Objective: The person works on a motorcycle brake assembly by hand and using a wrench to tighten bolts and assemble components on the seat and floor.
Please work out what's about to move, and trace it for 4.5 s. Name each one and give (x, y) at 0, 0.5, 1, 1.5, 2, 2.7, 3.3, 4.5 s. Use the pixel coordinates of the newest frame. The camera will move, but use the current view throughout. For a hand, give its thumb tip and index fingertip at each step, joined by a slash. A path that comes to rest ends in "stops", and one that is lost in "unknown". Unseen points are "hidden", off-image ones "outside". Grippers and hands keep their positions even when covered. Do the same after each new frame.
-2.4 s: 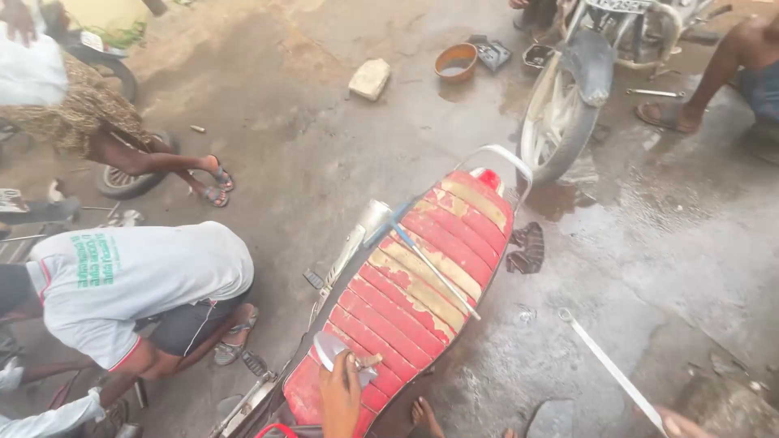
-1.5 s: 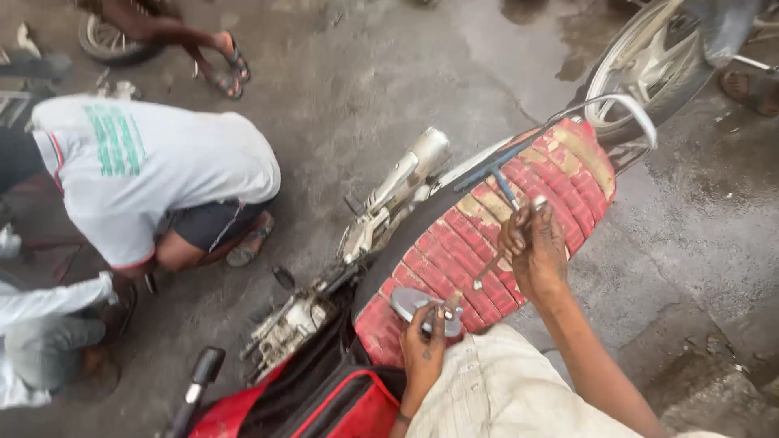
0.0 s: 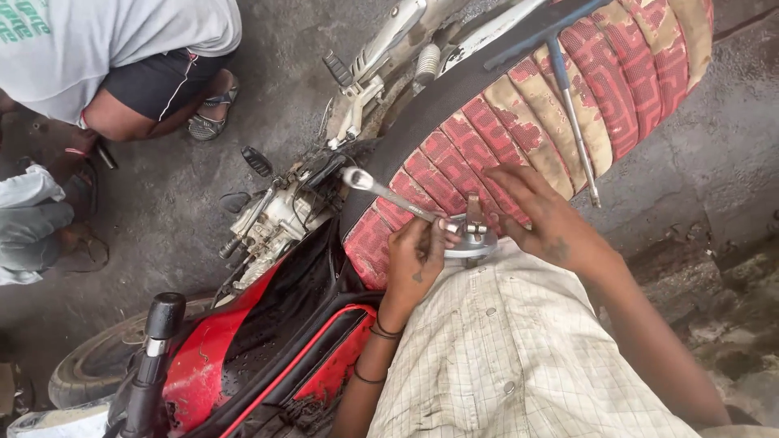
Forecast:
round silver brake plate: (467, 241) (467, 219) (464, 220) (447, 223) (443, 231) (457, 227) (466, 221) (478, 208)
silver ring spanner: (399, 201) (371, 164) (370, 181) (355, 185) (355, 243) (371, 224) (399, 232) (402, 221)
blue T-handle socket wrench: (568, 103) (568, 103) (568, 103) (568, 103) (568, 103) (568, 103) (568, 103) (684, 120)
left hand: (444, 223)/(450, 221) (404, 183)/(416, 187) (400, 199)/(410, 198) (397, 204)/(405, 211) (408, 208)/(400, 221) (433, 203)/(420, 222) (438, 195)/(433, 219) (445, 187)/(434, 214)
right hand: (503, 223)/(488, 170) (502, 206)/(496, 198) (493, 239)/(488, 190) (471, 229)/(461, 201) (469, 234)/(463, 212) (486, 230)/(473, 216) (494, 225)/(479, 210) outside

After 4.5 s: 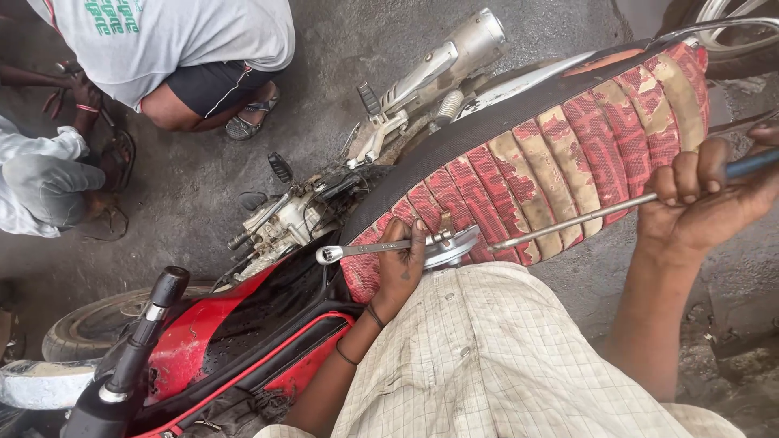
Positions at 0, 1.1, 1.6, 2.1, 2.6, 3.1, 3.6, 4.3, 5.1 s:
round silver brake plate: (448, 247) (446, 249) (443, 251) (445, 250) (444, 251) (443, 251) (441, 248) (432, 255) (432, 277)
silver ring spanner: (379, 247) (376, 247) (372, 246) (372, 248) (370, 245) (368, 247) (368, 243) (347, 233) (349, 253)
blue T-handle socket wrench: (639, 202) (593, 196) (591, 196) (597, 197) (608, 194) (602, 198) (598, 174) (554, 207) (468, 214)
left hand: (421, 223)/(408, 245) (421, 224)/(409, 245) (418, 224)/(405, 247) (419, 226)/(407, 247) (419, 226)/(408, 246) (418, 225)/(407, 247) (415, 223)/(404, 244) (390, 223)/(390, 241) (388, 249)/(393, 264)
right hand: outside/(732, 169) (711, 162)/(680, 135) (709, 166)/(663, 149) (699, 179)/(688, 145) (664, 159)/(737, 160) (720, 169)/(706, 144) (724, 134)/(688, 126) (668, 193)/(696, 90) (530, 181)/(501, 142)

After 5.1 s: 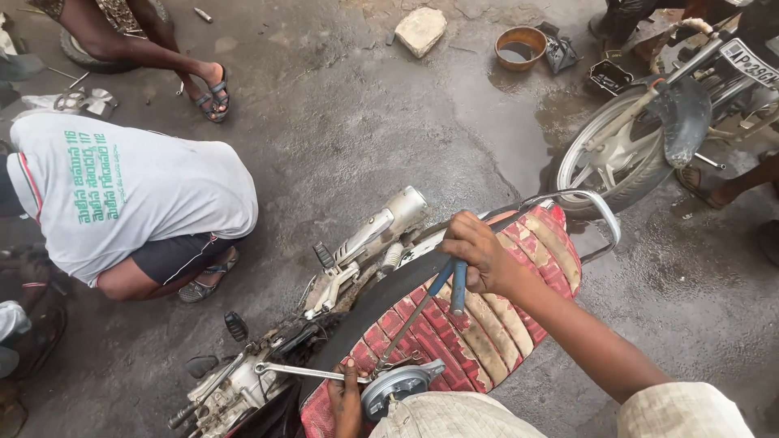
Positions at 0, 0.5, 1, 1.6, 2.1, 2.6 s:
round silver brake plate: (397, 387) (396, 390) (411, 391) stops
silver ring spanner: (312, 372) (317, 366) (340, 368) (341, 371) (336, 366) (336, 357)
blue T-handle socket wrench: (424, 304) (421, 303) (408, 337) (417, 290) (414, 278) (425, 275)
left hand: (351, 362)/(357, 379) (351, 361)/(356, 369) (374, 359)/(378, 370) stops
right hand: (463, 270)/(439, 247) (446, 262)/(456, 247) (439, 327)/(405, 329) (445, 228)/(419, 223) (467, 240)/(437, 210) (441, 217)/(440, 229)

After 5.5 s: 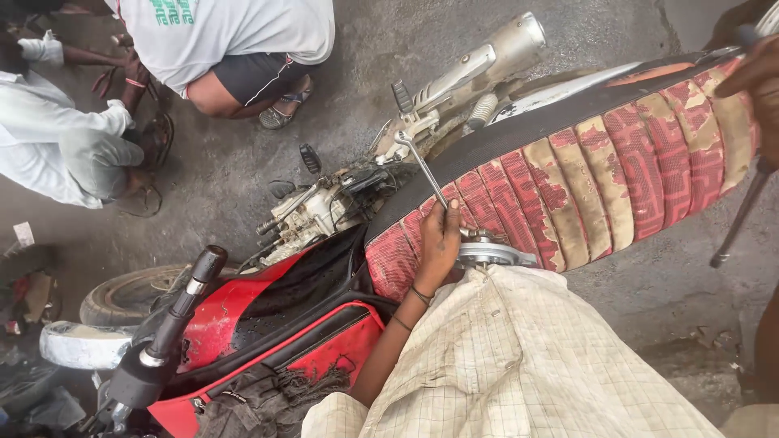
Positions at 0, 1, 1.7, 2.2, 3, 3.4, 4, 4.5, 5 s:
round silver brake plate: (487, 252) (515, 269) (643, 213) (510, 180) (318, 197) (389, 198) (407, 247) (406, 223) (408, 208)
silver ring spanner: (428, 176) (386, 253) (469, 274) (451, 287) (407, 315) stops
blue T-handle socket wrench: (755, 189) (558, 344) (571, 360) (499, 312) (471, 237) (458, 268) (519, 293) stops
left hand: (457, 204)/(459, 219) (398, 257)/(395, 262) (449, 270)/(440, 255) (490, 210)/(492, 174) (287, 219)/(297, 194) (365, 227)/(379, 202) (380, 271)/(382, 265) (367, 236)/(375, 223) (368, 237)/(371, 215)
right hand: (725, 127)/(701, 104) (552, 289)/(545, 256) (693, 251)/(687, 245) (541, 212)/(541, 194) (520, 195)/(536, 163) (497, 208)/(508, 180) (452, 288)/(461, 262) (450, 262)/(450, 236) (463, 258)/(463, 211)

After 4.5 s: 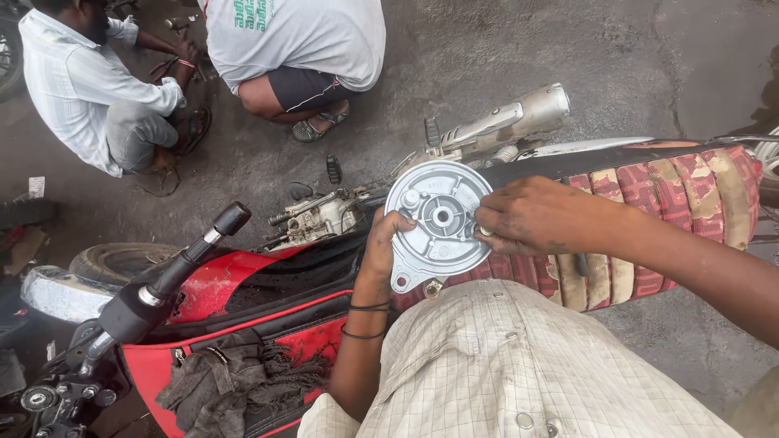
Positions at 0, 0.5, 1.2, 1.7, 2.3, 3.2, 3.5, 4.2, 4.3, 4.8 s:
round silver brake plate: (441, 217) (450, 198) (460, 200) (474, 177) (455, 187) (426, 236) (445, 236) (504, 214) (502, 213) (483, 227)
left hand: (402, 220)/(411, 212) (409, 216)/(414, 199) (426, 227)/(427, 228) (422, 192)/(443, 164) (433, 184)/(474, 163) (405, 211)/(442, 212) (414, 215)/(458, 212) (452, 198)/(464, 181) (456, 209)/(464, 192) (449, 198)/(451, 178)
right hand: (489, 245)/(493, 221) (509, 234)/(519, 189) (515, 228)/(512, 203) (544, 236)/(507, 209) (547, 250)/(521, 211) (512, 300)/(501, 252) (483, 341)/(506, 235) (538, 242)/(538, 214) (532, 221)/(525, 210) (485, 245)/(490, 232)

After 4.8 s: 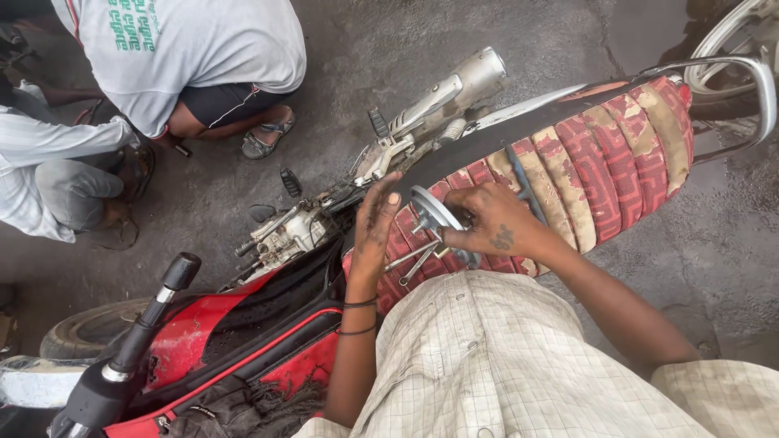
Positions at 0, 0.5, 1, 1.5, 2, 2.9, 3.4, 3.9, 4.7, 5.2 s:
round silver brake plate: (439, 219) (431, 244) (451, 256) (455, 234) (463, 235) (453, 230) (433, 261) (432, 261) (421, 262) (417, 280)
silver ring spanner: (420, 262) (420, 262) (420, 262) (420, 262) (420, 262) (420, 262) (432, 205) (421, 216) (367, 213) (307, 244)
left hand: (398, 198)/(398, 175) (435, 262)/(431, 236) (433, 257)/(437, 251) (439, 233)/(442, 222) (433, 222)/(442, 209) (447, 235)/(449, 217) (432, 272)/(429, 253) (429, 274)/(421, 257) (428, 272)/(413, 263) (389, 254)/(400, 253)
right hand: (445, 237)/(448, 221) (438, 270)/(436, 241) (472, 242)/(445, 240) (478, 231)/(455, 214) (482, 230)/(460, 210) (481, 236)/(460, 214) (471, 216)/(456, 198) (468, 195)/(450, 188) (474, 202)/(430, 203) (393, 245)/(347, 247)

